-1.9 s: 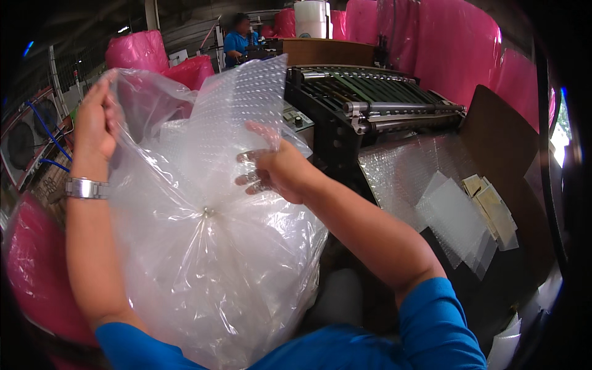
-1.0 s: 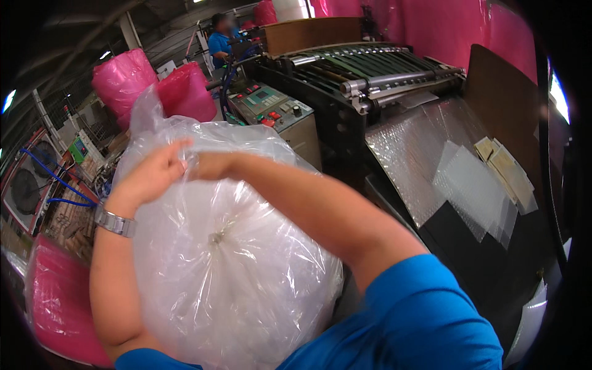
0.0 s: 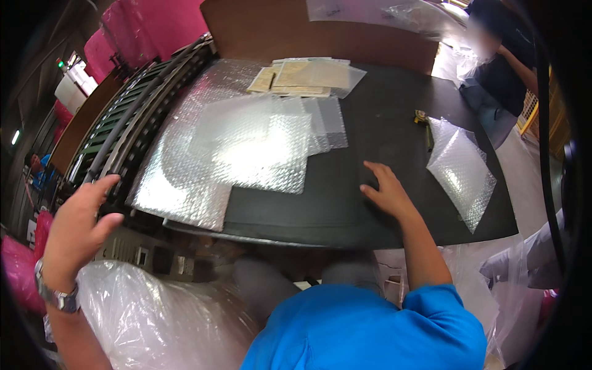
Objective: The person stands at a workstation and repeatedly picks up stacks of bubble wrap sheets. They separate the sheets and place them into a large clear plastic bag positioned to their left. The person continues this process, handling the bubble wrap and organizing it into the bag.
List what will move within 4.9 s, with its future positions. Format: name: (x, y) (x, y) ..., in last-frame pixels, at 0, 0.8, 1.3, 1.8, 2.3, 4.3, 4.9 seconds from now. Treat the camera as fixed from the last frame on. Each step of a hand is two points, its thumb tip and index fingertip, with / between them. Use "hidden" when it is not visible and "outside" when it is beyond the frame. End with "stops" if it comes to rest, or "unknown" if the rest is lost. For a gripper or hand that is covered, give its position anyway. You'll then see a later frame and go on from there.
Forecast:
stack of bubble wrap sheets: (264, 141) (270, 134) (266, 137) (275, 145) (277, 148) (326, 163) (333, 148)
left hand: (110, 223)/(107, 181) (287, 190)/(288, 165) (286, 171)/(285, 154) (297, 182)/(295, 162) (267, 158)/(250, 140) (288, 142)/(279, 136) (281, 180)/(272, 149)
right hand: (362, 189)/(365, 165) (379, 213)/(381, 195) (387, 213)/(389, 195) (367, 180)/(377, 164) (321, 119)/(346, 114) (365, 159)/(383, 133) (389, 175)/(393, 142)

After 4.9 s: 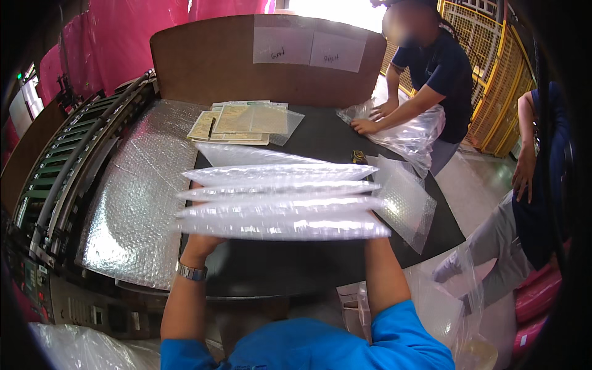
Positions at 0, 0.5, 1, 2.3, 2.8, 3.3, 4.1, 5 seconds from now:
stack of bubble wrap sheets: (280, 199) (284, 203) (286, 211) (278, 206) (271, 206) (277, 202) (273, 199) (264, 213)
left hand: (235, 236)/(222, 205) (246, 236)/(221, 193) (243, 245)/(230, 213) (252, 252)/(241, 229) (254, 255)/(243, 231) (249, 256)/(241, 235) (240, 259)/(236, 243) (238, 257)/(225, 237)
right hand: (337, 221)/(338, 188) (330, 231)/(333, 195) (334, 235)/(337, 194) (312, 233)/(323, 190) (320, 250)/(322, 201) (319, 248)/(321, 207) (312, 244)/(321, 208) (305, 250)/(307, 226)

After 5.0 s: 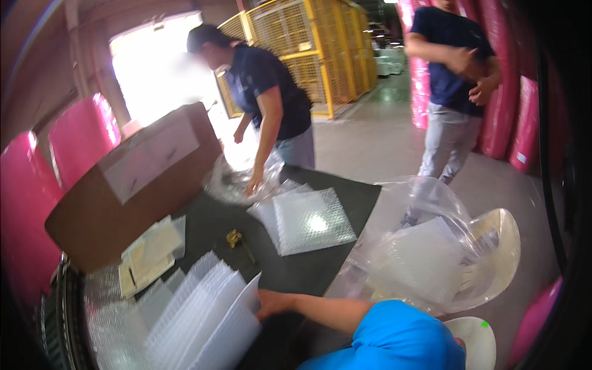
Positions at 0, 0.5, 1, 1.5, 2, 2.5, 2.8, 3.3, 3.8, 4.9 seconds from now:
stack of bubble wrap sheets: (205, 316) (205, 308) (160, 330) (160, 334) (166, 333) (170, 345) (175, 341) (171, 348) (158, 339) (269, 242)
single bubble wrap sheet: hidden hidden hidden hidden hidden hidden hidden hidden (110, 230) (308, 188)
left hand: (216, 358)/(198, 350) (217, 359)/(198, 352) outside outside outside outside outside outside outside (252, 283)/(254, 276)
right hand: (256, 319)/(242, 301) (249, 305)/(240, 288) (247, 319)/(238, 305) (251, 320)/(244, 311) (251, 318)/(244, 310) (230, 307)/(223, 299) (182, 297)/(172, 287) (155, 316)/(150, 313) (171, 154)/(171, 147) (254, 306)/(243, 296)

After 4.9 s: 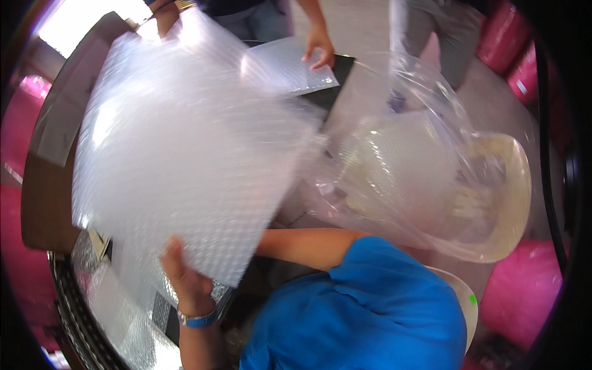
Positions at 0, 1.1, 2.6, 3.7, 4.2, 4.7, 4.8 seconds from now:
stack of bubble wrap sheets: (190, 166) (202, 233) outside hidden hidden hidden hidden
left hand: (174, 239)/(183, 218) (98, 366)/(80, 353) unknown
right hand: (197, 251)/(182, 241) (221, 200)/(212, 182) unknown

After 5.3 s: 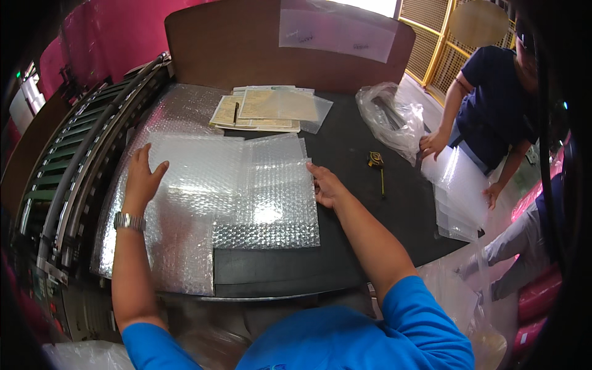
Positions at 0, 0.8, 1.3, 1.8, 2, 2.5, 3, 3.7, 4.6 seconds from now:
stack of bubble wrap sheets: (240, 190) (313, 197) (331, 202) (351, 208) (353, 218) (326, 209) (328, 204) (333, 196) (349, 187)
left hand: (164, 165)/(147, 146) (270, 184)/(252, 169) (295, 235)/(279, 205) (324, 252)/(285, 179) (313, 250)/(290, 206) (303, 265)/(287, 237) (302, 255)/(285, 223) (301, 208)/(296, 195) (303, 222)/(299, 189)
right hand: (307, 165)/(315, 170) (353, 210)/(362, 183) (377, 236)/(380, 203) (400, 223)/(403, 189) (386, 232)/(392, 186) (369, 252)/(369, 217) (362, 240)/(363, 218) (363, 223)/(371, 213) (377, 217)/(379, 200)

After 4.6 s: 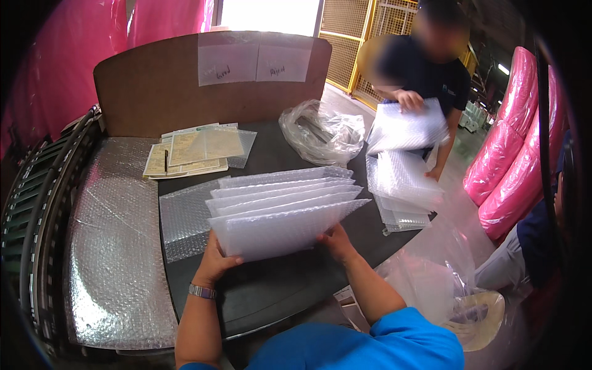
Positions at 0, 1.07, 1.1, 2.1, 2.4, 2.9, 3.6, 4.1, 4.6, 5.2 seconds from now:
stack of bubble wrap sheets: (282, 213) (302, 219) (300, 224) (267, 234) (271, 229) (236, 208) (189, 203) (192, 203) (205, 210) (221, 214)
single bubble wrap sheet: (188, 220) (232, 258) (237, 261) hidden hidden hidden hidden hidden hidden hidden
left hand: (244, 258)/(233, 227) (236, 249)/(230, 239) (228, 246)/(220, 235) (231, 278)/(184, 238) (248, 284)/(225, 248) (224, 261)/(195, 244) (194, 259)/(160, 254) (197, 264)/(164, 256) (207, 270)/(175, 259) (217, 274)/(190, 260)
right hand: (315, 235)/(314, 217) (340, 238)/(330, 232) (337, 240)/(328, 234) (314, 254)/(323, 223) (316, 255)/(313, 229) (307, 236)/(311, 213) (293, 261)/(291, 248) (293, 261)/(291, 249) (293, 261)/(291, 248) (301, 262)/(303, 223)

